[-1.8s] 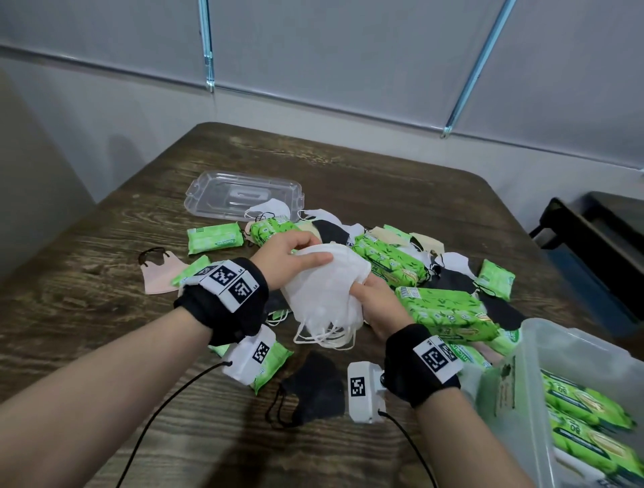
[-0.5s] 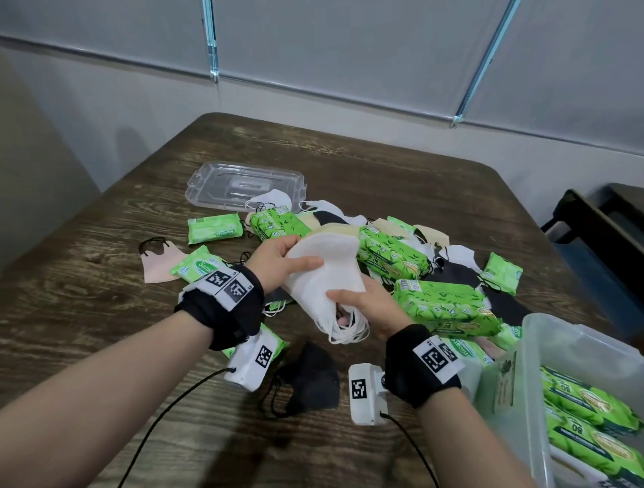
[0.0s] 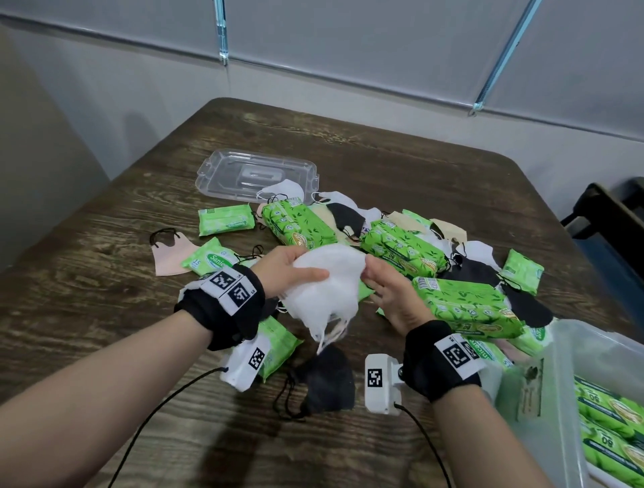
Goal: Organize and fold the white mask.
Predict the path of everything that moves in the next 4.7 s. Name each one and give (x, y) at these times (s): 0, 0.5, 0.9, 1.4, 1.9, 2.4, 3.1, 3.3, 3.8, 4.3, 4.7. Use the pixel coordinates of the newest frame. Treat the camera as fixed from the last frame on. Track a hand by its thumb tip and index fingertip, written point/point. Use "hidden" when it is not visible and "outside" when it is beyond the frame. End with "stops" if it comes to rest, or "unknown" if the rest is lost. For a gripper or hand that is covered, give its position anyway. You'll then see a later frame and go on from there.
stack of mostly white masks: (325, 289) (324, 292) (319, 300) (313, 304) (317, 318) (338, 349) (391, 345) (395, 345) (394, 327) (370, 304) (361, 300)
black mask: (289, 292) (289, 292) (289, 292) (250, 300) (267, 279) (295, 315) (427, 281) (417, 302) (419, 286) (382, 262) hidden
left hand: (329, 270)/(323, 266) (305, 255)/(311, 276) (270, 266)/(265, 271) (240, 314)/(222, 305) (250, 277)/(261, 262) (317, 291)/(329, 284) (407, 287)/(365, 314) (400, 298)/(379, 329) (375, 282)/(378, 295) (348, 279)/(348, 267) (368, 300)/(365, 236)
right hand: (361, 263)/(350, 258) (320, 279)/(325, 275) (312, 290)/(318, 279) (304, 295)/(312, 284) (310, 321)/(309, 303) (343, 359)/(337, 275) (393, 343)/(388, 302) (395, 343)/(391, 308) (420, 330)/(392, 289) (376, 296)/(370, 270) (349, 298)/(375, 246)

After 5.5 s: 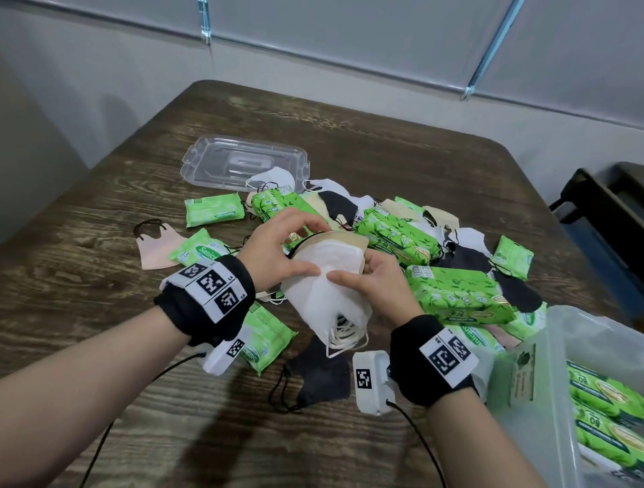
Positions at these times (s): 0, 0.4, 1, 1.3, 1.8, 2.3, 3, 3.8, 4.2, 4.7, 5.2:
stack of mostly white masks: (328, 286) (317, 280) (300, 282) (308, 276) (327, 289) (360, 313) (370, 301) (390, 322) (390, 335) (386, 344) (394, 336)
black mask: (322, 372) (322, 372) (322, 372) (322, 372) (322, 372) (322, 372) (322, 372) (322, 372) (324, 372) (320, 351) (353, 287)
left hand: (324, 271)/(333, 228) (310, 284)/(311, 251) (304, 273)/(303, 261) (314, 272)/(310, 219) (327, 280)/(333, 236) (362, 304)/(357, 275) (390, 270)/(381, 252) (328, 324)/(326, 316) (318, 356)/(312, 341) (321, 336)/(314, 329) (336, 270)/(346, 269)
right hand: (331, 277)/(333, 259) (313, 256)/(313, 261) (322, 244)/(310, 274) (321, 247)/(333, 279) (350, 249)/(336, 263) (363, 262)/(371, 286) (381, 257)/(362, 277) (401, 309)/(391, 297) (396, 326)/(392, 319) (393, 336)/(387, 329) (406, 328)/(391, 313)

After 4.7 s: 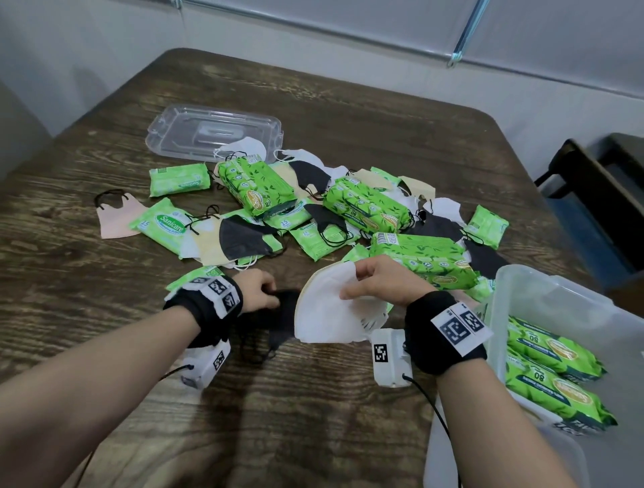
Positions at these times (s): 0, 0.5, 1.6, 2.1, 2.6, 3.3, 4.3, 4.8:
stack of mostly white masks: (335, 304) (331, 291) (316, 279) (306, 272) (315, 272) (315, 276) (317, 270) (308, 258)
black mask: (274, 314) (283, 239) (349, 245) (343, 240) hidden hidden hidden hidden
black mask: (241, 237) (241, 237) (241, 237) (241, 237) (241, 237) (248, 230) (277, 218) (298, 197)
left hand: (280, 301)/(274, 295) (278, 228)/(285, 225) (329, 268)/(321, 238) (307, 246)/(317, 220) (317, 242)/(321, 236) (251, 241)/(236, 240) (274, 224)/(272, 221) (294, 217)/(289, 205)
right hand: (341, 296)/(336, 289) (341, 282)/(330, 268) (322, 264)/(325, 250) (320, 255)/(316, 249) (325, 237)/(315, 255) (324, 260)/(322, 245) (323, 261)/(320, 247) (320, 246)/(317, 228)

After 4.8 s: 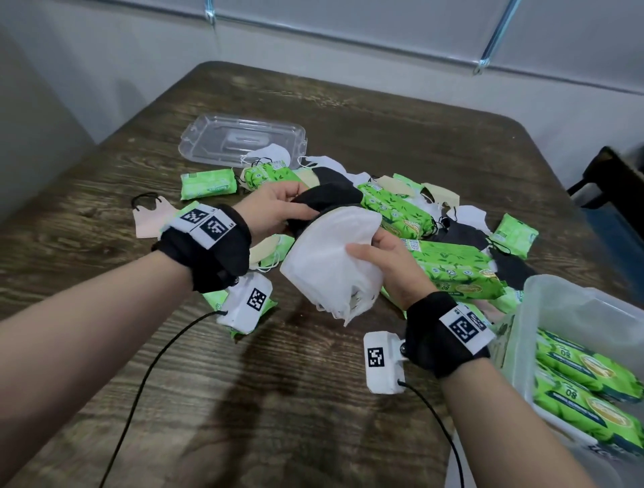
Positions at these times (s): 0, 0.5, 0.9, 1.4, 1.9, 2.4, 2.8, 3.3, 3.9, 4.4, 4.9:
stack of mostly white masks: (330, 262) (327, 273) (330, 264) (331, 264) (335, 269) (318, 267) (304, 249) (286, 246) (286, 244) (303, 251) (311, 266)
black mask: (327, 199) (326, 220) (331, 211) (320, 218) (327, 218) (333, 217) (339, 215) (298, 217) (293, 210) hidden hidden
black mask: (345, 217) (345, 217) (345, 217) (345, 217) (345, 217) (342, 217) (340, 217) (339, 217) (349, 221) (341, 235) (345, 258)
left hand: (318, 221)/(314, 209) (325, 225)/(333, 224) (326, 220)/(341, 217) (337, 240)/(343, 230) (350, 253)/(349, 237) (326, 267)/(327, 239) (308, 244)/(308, 224) (287, 249)/(287, 235) (289, 246)/(288, 236) (307, 256)/(323, 228) (316, 270)/(313, 253)
right hand: (342, 250)/(340, 232) (333, 261)/(334, 255) (340, 247)/(336, 236) (343, 240)/(354, 237) (349, 238)/(348, 235) (331, 274)/(332, 269) (316, 250)/(321, 258) (337, 228)/(346, 221) (348, 224)/(349, 227) (348, 239)/(346, 233) (324, 242)/(319, 261)

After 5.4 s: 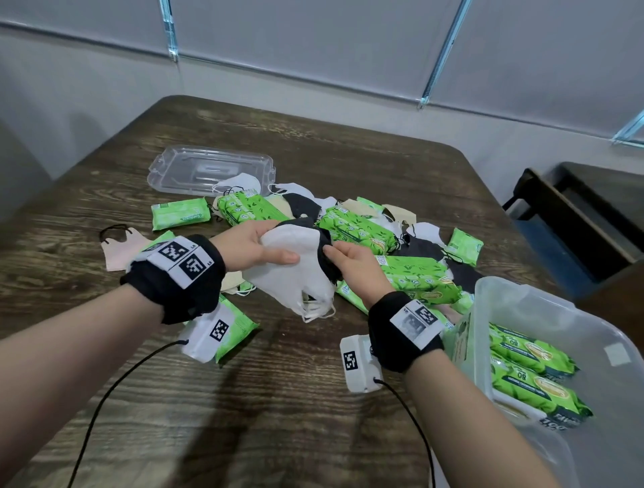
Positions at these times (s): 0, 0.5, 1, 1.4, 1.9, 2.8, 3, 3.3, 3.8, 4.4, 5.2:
stack of mostly white masks: (294, 268) (294, 277) (306, 275) (310, 277) (296, 266) (263, 219) (261, 224) (260, 229) (264, 234) (282, 254) (308, 301)
black mask: (302, 206) (302, 206) (302, 206) (302, 206) (302, 206) (302, 206) (302, 206) (299, 206) (305, 215) (314, 241) (348, 286)
left hand: (301, 260)/(306, 239) (309, 256)/(305, 248) (310, 281)/(308, 230) (288, 288)/(300, 237) (302, 270)/(302, 246) (267, 216)/(266, 214) (266, 223)/(267, 221) (265, 225)/(265, 227) (267, 230)/(271, 227) (283, 247)/(286, 242) (320, 284)/(335, 262)
right hand: (325, 247)/(317, 258) (320, 241)/(316, 258) (314, 262)/(307, 260) (302, 270)/(301, 256) (295, 276)/(298, 258) (299, 220)/(305, 217) (295, 221)/(303, 216) (293, 225)/(297, 228) (308, 208)/(307, 209) (311, 251)/(310, 257) (336, 285)/(329, 274)

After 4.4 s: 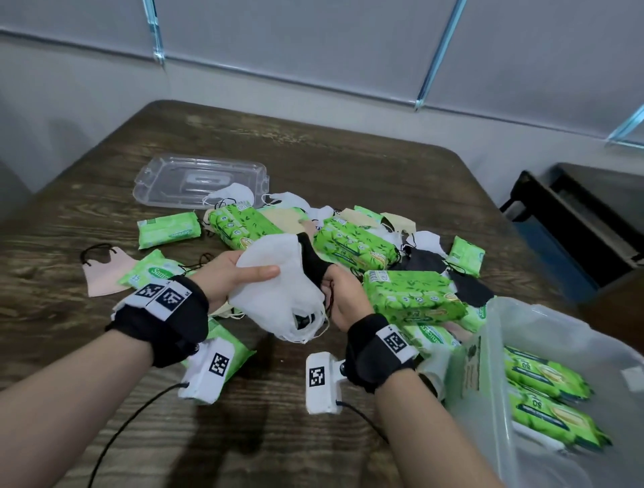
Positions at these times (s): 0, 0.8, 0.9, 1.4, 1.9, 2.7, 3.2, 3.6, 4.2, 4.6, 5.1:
stack of mostly white masks: (279, 285) (311, 350) (320, 338) (342, 342) (355, 333) (347, 329) (344, 330) (336, 293) (329, 253) (335, 258) (338, 267)
black mask: (313, 261) (351, 312) (364, 339) hidden hidden hidden hidden hidden hidden hidden hidden
black mask: (422, 262) (422, 262) (422, 262) (422, 262) (422, 262) (422, 262) (422, 262) (422, 262) (407, 266) (397, 268) (403, 266)
left hand: (280, 282)/(283, 267) (326, 337)/(339, 299) (349, 337)/(345, 302) (368, 323)/(354, 293) (336, 367)/(348, 288) (351, 303)/(343, 293) (354, 324)/(351, 297) (335, 280)/(337, 259) (334, 253)/(331, 238) (345, 259)/(341, 245) (348, 267)/(344, 254)
right hand: (310, 275)/(309, 280) (338, 315)/(330, 302) (339, 314)/(328, 311) (339, 333)/(325, 318) (354, 315)/(346, 305) (350, 319)/(342, 306) (348, 322)/(348, 300) (362, 286)/(354, 280) (379, 264)/(387, 263) (403, 264)/(408, 255) (403, 287)/(402, 268)

